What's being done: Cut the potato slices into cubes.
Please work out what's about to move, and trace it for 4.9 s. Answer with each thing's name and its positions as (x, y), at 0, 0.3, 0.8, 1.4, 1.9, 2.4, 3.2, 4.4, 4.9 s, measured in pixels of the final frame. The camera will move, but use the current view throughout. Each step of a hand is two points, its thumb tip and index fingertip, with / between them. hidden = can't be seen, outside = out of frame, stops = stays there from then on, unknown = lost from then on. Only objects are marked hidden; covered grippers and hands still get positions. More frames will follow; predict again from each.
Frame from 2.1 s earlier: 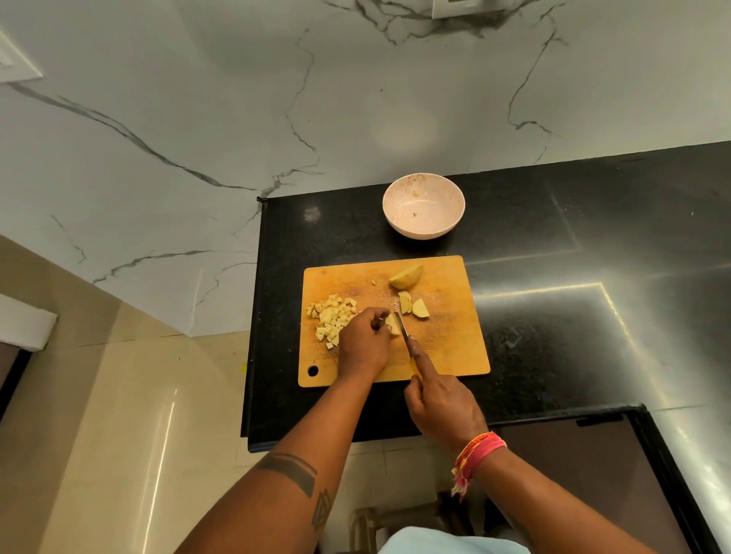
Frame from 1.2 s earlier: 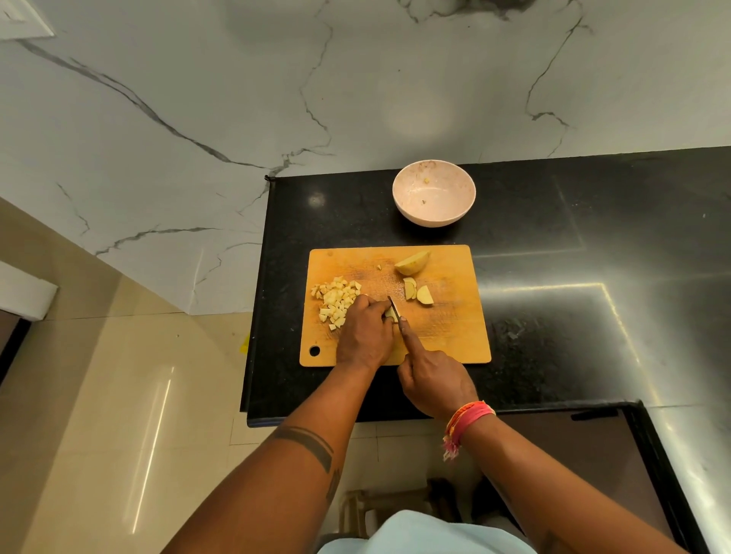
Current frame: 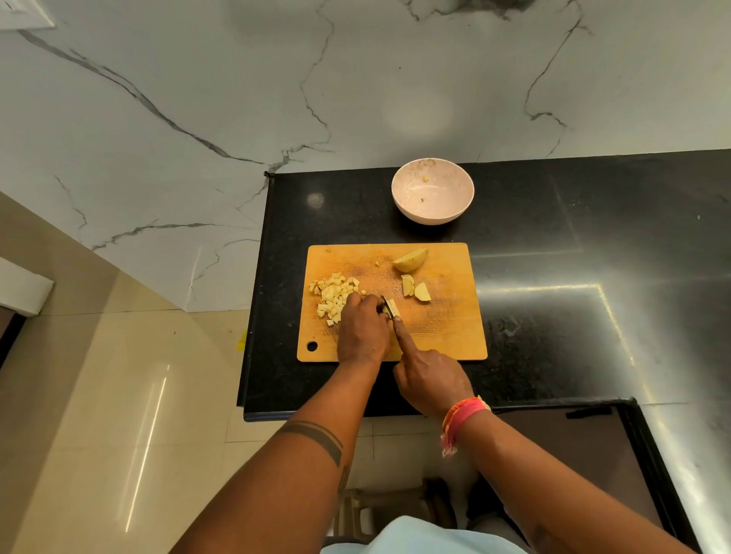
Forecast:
yellow-handled knife: (395, 321) (404, 339) (423, 329) (410, 328) (397, 313) (400, 327) (392, 327) (379, 304) (432, 307)
potato slice: (391, 308) (390, 309) (395, 304) (388, 308) (388, 308) (388, 309) (387, 309) (366, 309) hidden
left hand: (381, 311)/(379, 300) (383, 310)/(379, 298) (399, 310)/(390, 291) (384, 309)/(379, 289) (386, 306)/(383, 293) (382, 309)/(378, 293) (374, 310)/(372, 299) (357, 298)/(357, 292) (415, 284)/(407, 270)
right hand: (402, 360)/(401, 314) (414, 381)/(414, 332) (429, 367)/(431, 321) (413, 367)/(417, 320) (399, 353)/(402, 308) (406, 371)/(411, 321) (399, 369)/(402, 321) (379, 346)/(386, 301) (430, 344)/(441, 300)

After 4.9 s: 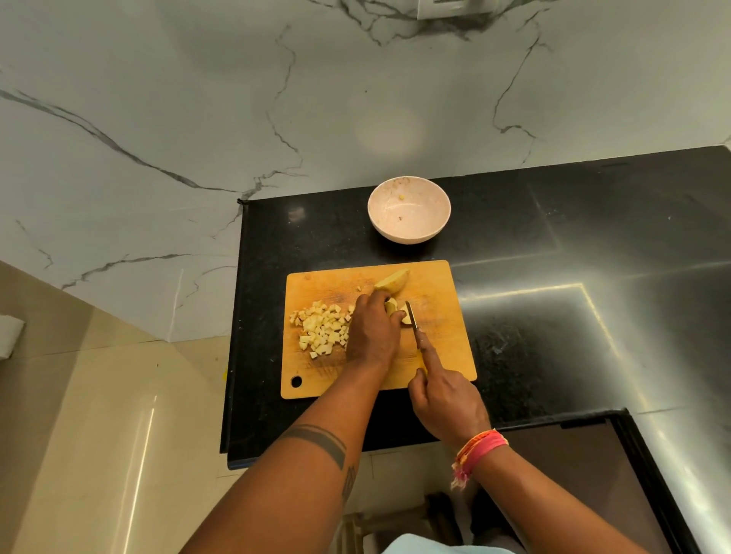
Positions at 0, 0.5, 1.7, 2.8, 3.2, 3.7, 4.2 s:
yellow-handled knife: (417, 332) (399, 350) (392, 367) (395, 354) (385, 345) (390, 357) (388, 365)
potato slice: (391, 306) (376, 329) (377, 337) stops
left hand: (398, 308)/(389, 294) (377, 330)/(377, 318) (370, 335)/(368, 324) (372, 335)/(372, 322) (373, 333)/(371, 323) (368, 337)/(366, 324) (367, 332)/(365, 326)
right hand: (418, 372)/(425, 325) (404, 389)/(408, 342) (403, 418)/(405, 364) (402, 395)/(404, 345) (394, 394)/(394, 342) (397, 402)/(399, 350) (399, 414)/(398, 360)

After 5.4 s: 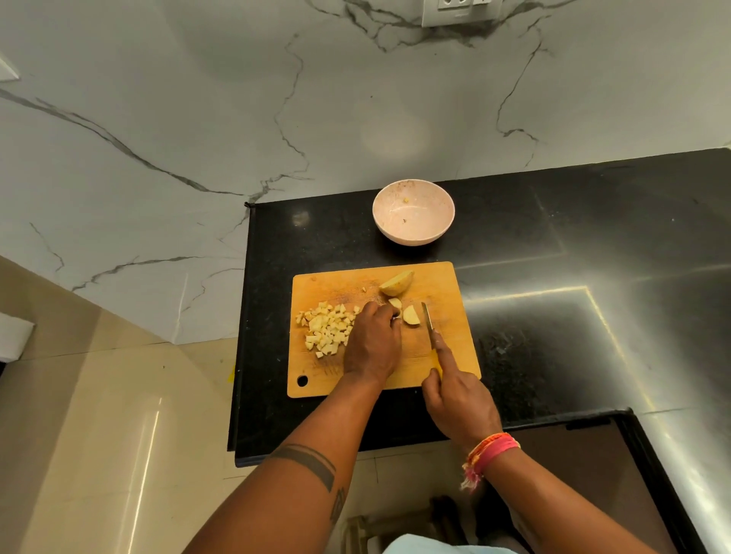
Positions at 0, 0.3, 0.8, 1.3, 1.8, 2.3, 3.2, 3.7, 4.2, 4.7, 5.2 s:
yellow-handled knife: (432, 334) (441, 333) (424, 342) (411, 355) (413, 354) (400, 344) (407, 368) (394, 339) (399, 358) (424, 357) (405, 353)
half-moon potato slice: (411, 315) (413, 315) (399, 326) (390, 334) (391, 332) (389, 332) (391, 331) (391, 328) (390, 330) (395, 326) (387, 332)
left hand: (402, 316)/(398, 306) (425, 319)/(407, 300) (393, 326)/(391, 323) (392, 340)/(387, 321) (394, 336)/(383, 315) (388, 331)/(385, 313) (388, 330)/(385, 315) (380, 328)/(382, 322) (381, 329)/(381, 320) (397, 330)/(391, 312) (385, 332)/(383, 315)
right hand: (434, 373)/(440, 327) (443, 373)/(451, 328) (426, 381)/(430, 336) (413, 391)/(416, 346) (416, 392)/(418, 347) (405, 381)/(407, 337) (413, 415)/(419, 362) (400, 380)/(402, 334) (408, 407)/(410, 355) (429, 400)/(433, 351) (407, 396)/(413, 346)

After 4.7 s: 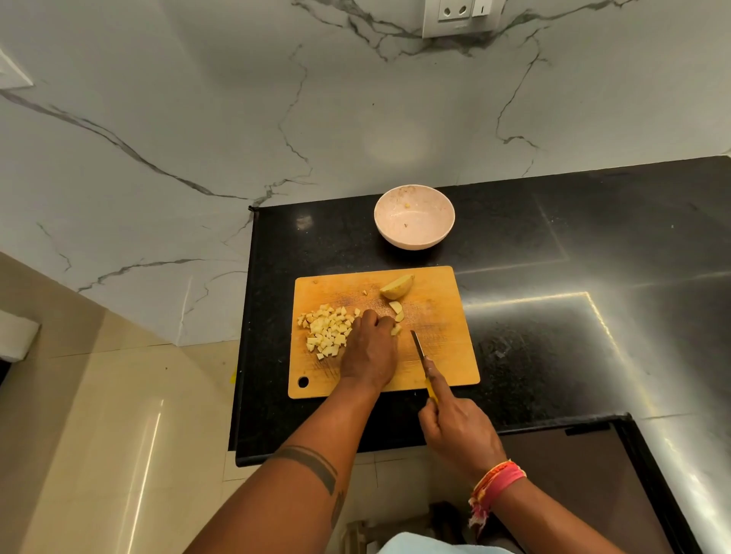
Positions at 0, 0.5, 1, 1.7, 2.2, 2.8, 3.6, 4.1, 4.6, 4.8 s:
yellow-handled knife: (423, 360) (404, 355) (396, 347) (399, 353) (393, 353) (386, 349) (413, 361) (370, 347) (389, 352) (416, 334)
half-moon potato slice: (395, 329) (387, 335) (387, 335) (384, 335) (389, 337) (389, 340) (388, 340) (363, 344) hidden hidden
left hand: (396, 333)/(391, 315) (384, 335)/(383, 318) (382, 335)/(383, 323) (378, 335)/(380, 322) (379, 332)/(378, 324) (368, 333)/(371, 325) (364, 328)/(370, 318) (351, 323)/(356, 314) (371, 317)/(376, 310) (387, 311)/(387, 301)
right hand: (428, 402)/(432, 354) (406, 398)/(412, 349) (400, 388)/(403, 341) (405, 399)/(407, 348) (399, 404)/(401, 350) (395, 391)/(395, 343) (418, 407)/(424, 356) (378, 391)/(382, 343) (391, 395)/(397, 347) (415, 376)/(423, 333)

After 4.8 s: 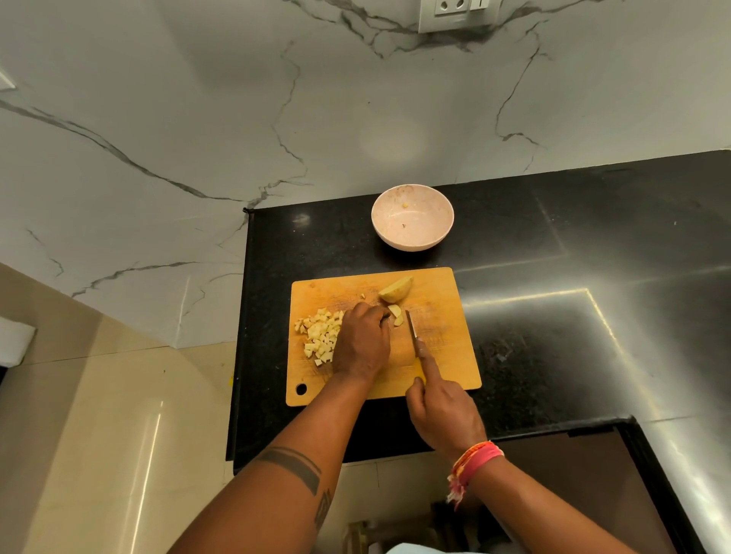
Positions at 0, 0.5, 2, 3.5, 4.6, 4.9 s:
yellow-handled knife: (416, 339) (427, 343) (423, 357) (444, 347) (421, 355) (430, 361)
small potato slice: (395, 310) (395, 310) (395, 310) (408, 326) stops
left hand: (386, 315)/(386, 305) (404, 323)/(404, 316) (387, 319)/(385, 311) (412, 330)/(409, 321) (405, 327)/(403, 321) (407, 326)/(404, 315)
right hand: (415, 382)/(423, 338) (430, 385)/(435, 340) (426, 404)/(433, 353) (451, 379)/(445, 339) (425, 402)/(430, 351) (436, 402)/(441, 352)

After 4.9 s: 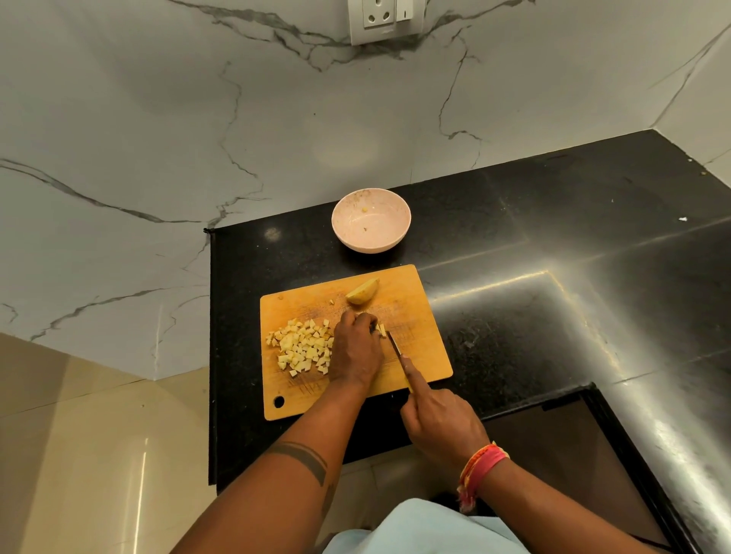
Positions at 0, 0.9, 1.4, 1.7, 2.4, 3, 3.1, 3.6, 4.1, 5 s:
yellow-handled knife: (400, 356) (396, 348) (386, 346) (389, 352) (381, 344) (399, 351) (387, 351) (374, 344) (407, 322) (398, 316)
large potato wedge: (362, 291) (362, 291) (362, 291) (362, 291) (362, 291) (362, 291) (362, 291) (362, 291) (376, 297) (384, 312)
left hand: (376, 326)/(372, 315) (377, 328)/(374, 314) (372, 328)/(370, 320) (373, 326)/(370, 321) (365, 326)/(366, 321) (358, 330)/(360, 323) (352, 331)/(354, 324) (340, 305)/(337, 295) (378, 301)/(373, 285) (379, 310)/(383, 303)
right hand: (409, 395)/(409, 347) (401, 384)/(403, 339) (393, 382)/(393, 337) (398, 400)/(397, 348) (392, 387)/(388, 339) (403, 394)/(406, 346) (392, 397)/(396, 347) (385, 383)/(383, 338) (414, 358)/(413, 317) (404, 345)/(402, 306)

